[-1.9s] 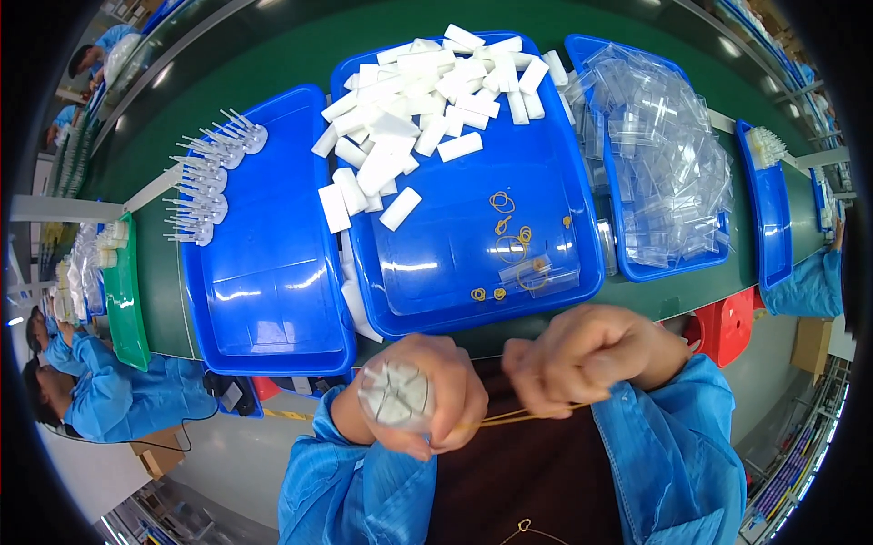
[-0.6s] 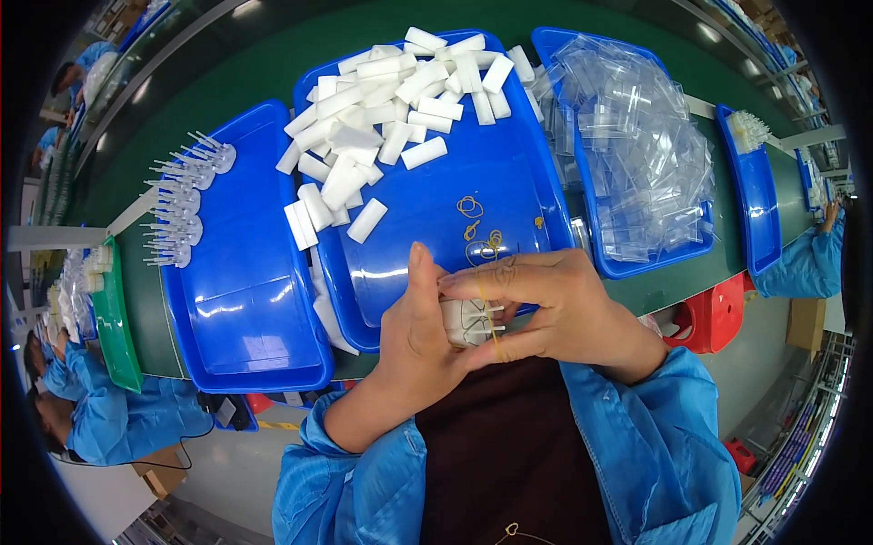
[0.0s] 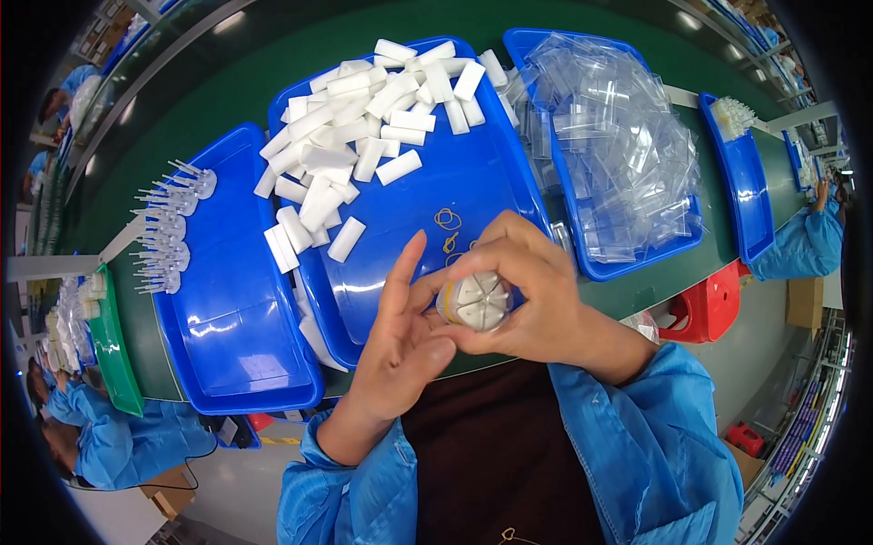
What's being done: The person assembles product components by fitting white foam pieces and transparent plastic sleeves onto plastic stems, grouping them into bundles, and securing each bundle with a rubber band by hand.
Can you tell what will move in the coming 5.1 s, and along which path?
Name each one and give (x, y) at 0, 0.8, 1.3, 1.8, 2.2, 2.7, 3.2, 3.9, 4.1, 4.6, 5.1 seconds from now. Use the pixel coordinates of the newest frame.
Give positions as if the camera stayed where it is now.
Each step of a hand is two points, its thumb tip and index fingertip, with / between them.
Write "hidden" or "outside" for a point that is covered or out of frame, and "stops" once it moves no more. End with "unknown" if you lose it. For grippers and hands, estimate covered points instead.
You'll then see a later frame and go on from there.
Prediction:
bundle of sleeved foam pieces: (477, 301) (476, 329) (476, 320) (470, 302) (479, 299) (534, 339) (781, 263) (736, 163) (724, 131) hidden hidden
yellow rubber band: (449, 302) (449, 321) (449, 316) (457, 327) (571, 307) (698, 274) (774, 247) hidden hidden hidden hidden
left hand: (458, 342)/(415, 237) (465, 350)/(403, 233) (457, 334)/(406, 230) (419, 289)/(427, 233) (434, 312)/(430, 233) (496, 331)/(453, 236) (455, 326)/(452, 276) (444, 327)/(455, 308) (458, 336)/(466, 319) (454, 366)/(467, 350) (181, 262)/(170, 238)
right hand: (450, 318)/(460, 271) (441, 367)/(428, 329) (439, 369)/(431, 321) (449, 374)/(422, 298) (443, 352)/(445, 291) (486, 371)/(498, 343) (753, 255)/(782, 249) (749, 139)/(744, 146) (739, 111)/(726, 115) (768, 129)/(762, 127) (564, 291)/(559, 287)

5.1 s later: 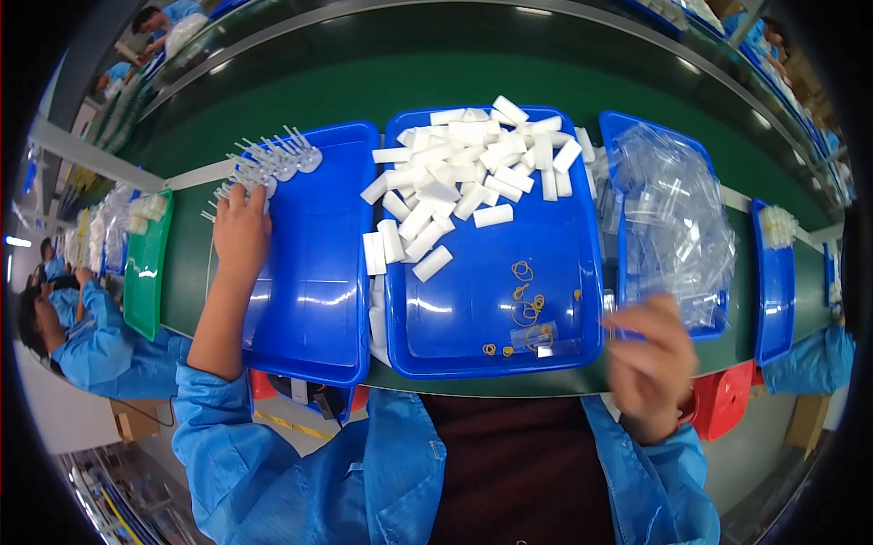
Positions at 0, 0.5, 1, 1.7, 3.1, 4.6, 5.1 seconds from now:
plastic base with five stems: hidden (329, 292) (365, 321) (483, 348) (487, 344) (413, 341) (484, 350)
white foam piece: (492, 215) (505, 218) (524, 261) (544, 269) (504, 334) (430, 326) (508, 358)
white foam piece: (432, 263) (432, 263) (432, 263) (432, 263) (432, 263) hidden (542, 282)
left hand: (260, 216)/(258, 190) (330, 323)/(333, 303) (375, 352)/(352, 337) (474, 384)/(465, 359) (475, 364)/(476, 340) (412, 365)/(398, 343) (480, 393)/(487, 384)
right hand: (611, 352)/(611, 346) (518, 258)/(498, 222) (535, 268)/(525, 244) (545, 270)/(535, 235) (509, 338)/(506, 316) (497, 296)/(486, 276) (566, 264)/(549, 245)

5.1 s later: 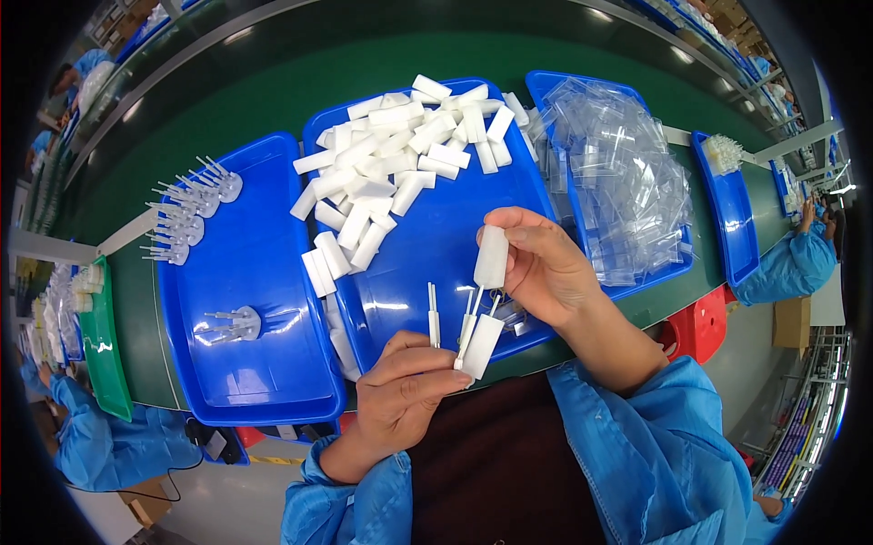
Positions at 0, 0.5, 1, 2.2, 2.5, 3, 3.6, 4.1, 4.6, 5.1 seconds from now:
plastic base with five stems: (453, 343) (451, 344) (455, 350) (370, 386) (391, 373) (438, 361) (446, 358) (439, 362) (392, 357) (396, 359)
white foam piece: (480, 346) (475, 338) (480, 354) (402, 382) (417, 366) (464, 360) (472, 350) (473, 349) (414, 336) (427, 344)
white foam piece: (491, 258) (487, 276) (487, 316) (379, 369) (400, 365) (452, 358) (463, 350) (456, 351) (389, 338) (406, 344)
white foam piece: hidden hidden hidden hidden (412, 264) (470, 269) (468, 297) (441, 347) (375, 333) (393, 333)
left hand: (462, 388)/(467, 377) (453, 374)/(460, 358) (455, 382)/(464, 369) (364, 414)/(341, 384) (397, 403)/(387, 384) (444, 401)/(448, 382) (453, 390)/(462, 376) (444, 380)/(410, 346) (400, 376)/(368, 360) (398, 385)/(366, 354)
right hand: (511, 232)/(489, 218) (511, 254)/(485, 236) (498, 297)/(492, 283) (395, 264)/(375, 251) (421, 261)/(405, 249) (464, 238)/(435, 232) (471, 280)/(451, 262) (453, 343)/(458, 325) (402, 219)/(392, 191) (416, 214)/(396, 203)

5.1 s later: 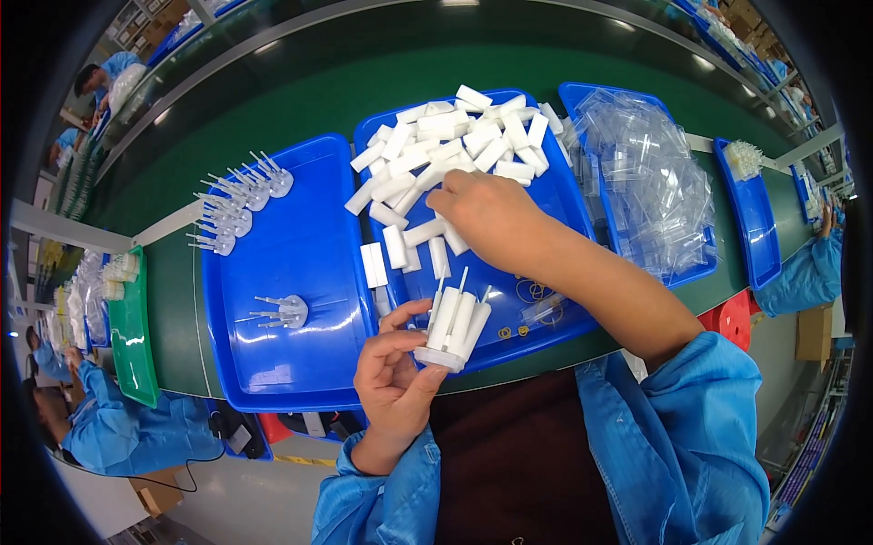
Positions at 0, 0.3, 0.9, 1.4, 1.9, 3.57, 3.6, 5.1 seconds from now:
plastic base with five stems: (445, 343) (459, 343) (484, 346) (496, 344) (495, 345) (476, 355) (477, 356) (505, 356)
white foam piece: (443, 319) (462, 325) (498, 329) (514, 333) (514, 333) hidden hidden hidden
white foam piece: hidden hidden (490, 249) (530, 249) (519, 278) (482, 338) (482, 339) (521, 341)
white foam piece: (454, 237) (480, 230) (479, 247) (479, 247) (479, 247) (471, 257) (475, 259) (514, 328)
left hand: (446, 369)/(416, 339) (464, 370)/(444, 342) (484, 371)/(482, 354) (498, 375)/(508, 360) (501, 373)/(511, 356) (485, 382)/(469, 366) (483, 381)/(469, 366) (506, 384)/(510, 372)
right hand: (462, 215)/(444, 203) (509, 237)/(490, 219) (503, 256)/(492, 238) (531, 244)/(509, 226) (525, 247)/(498, 240) (488, 265)/(475, 239) (491, 268)/(476, 243) (533, 324)/(517, 304)

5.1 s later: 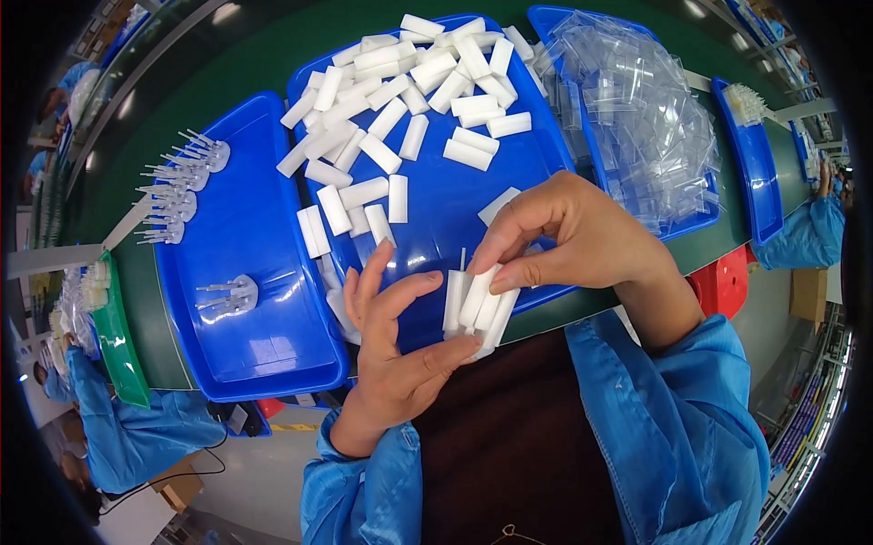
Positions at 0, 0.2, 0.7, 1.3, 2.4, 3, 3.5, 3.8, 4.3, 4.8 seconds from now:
plastic base with five stems: (471, 327) (471, 328) (464, 294) (473, 301) (473, 303) (468, 284) (467, 287) (420, 275) (375, 288) (358, 289)
white foam piece: (477, 294) (478, 305) (468, 263) (475, 268) hidden hidden hidden hidden hidden hidden
clear plastic sleeve: hidden hidden hidden hidden (607, 210) (602, 210) (603, 208) (512, 234) (436, 244) (417, 261)
left hand: (477, 355)/(479, 344) (473, 355)/(451, 337) (476, 345)/(438, 282) (473, 334)/(444, 289) (487, 313)/(468, 285) (479, 295)/(458, 271) (482, 301)/(467, 274) (440, 285)/(425, 257) (387, 291)/(371, 266) (363, 300)/(347, 275)
right hand: (501, 289)/(480, 266) (502, 305)/(483, 279) (490, 264)/(478, 236) (493, 256)/(480, 233) (499, 319)/(498, 289) (605, 239)/(598, 191) (612, 242)/(604, 176) (527, 271)/(507, 206) (464, 274)/(461, 219) (461, 268)/(436, 244)

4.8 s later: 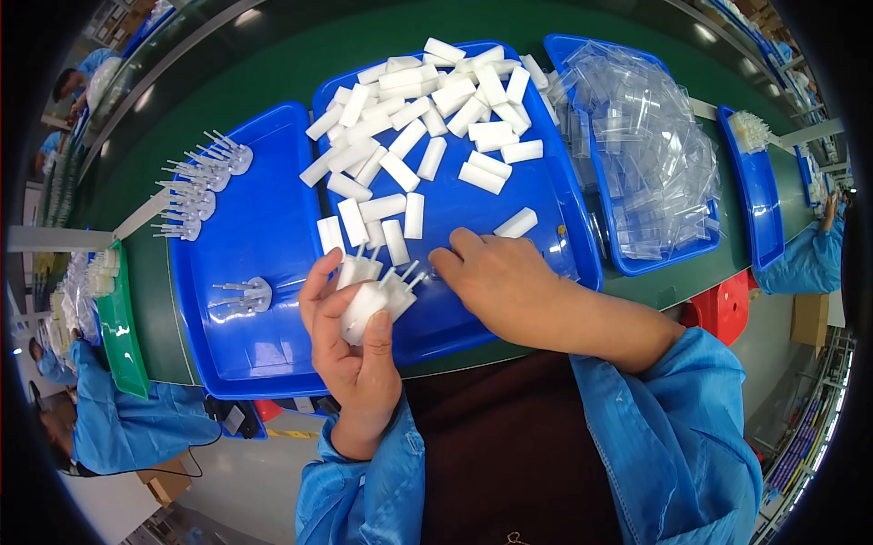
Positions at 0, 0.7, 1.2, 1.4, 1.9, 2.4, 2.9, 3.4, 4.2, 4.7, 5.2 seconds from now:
plastic base with five stems: (372, 300) (439, 297) (447, 289) (440, 286) (442, 286) (441, 283) (442, 283) (450, 281) (440, 278) (445, 282) (436, 300)
clear plastic sleeve: (428, 277) (526, 238) (512, 240) (502, 223) (502, 230) (493, 246) (485, 251) (491, 250) (489, 254) (461, 286) (463, 306)
left hand: (377, 310)/(363, 285) (465, 308)/(451, 284) (471, 304)/(460, 278) (463, 300)/(450, 277) (467, 302)/(454, 278) (465, 294)/(447, 271) (454, 284)/(449, 273) (457, 275)/(452, 275) (456, 287)/(442, 269) (467, 292)/(437, 244) (471, 330)/(391, 242)
right hand: (469, 285)/(447, 261) (490, 239)/(498, 219) (494, 237)/(483, 212) (501, 232)/(478, 184) (497, 239)/(477, 195) (489, 253)/(474, 225) (494, 249)/(476, 235) (493, 249)/(483, 231) (499, 247)/(487, 229) (486, 270)/(476, 255) (480, 309)/(472, 285)

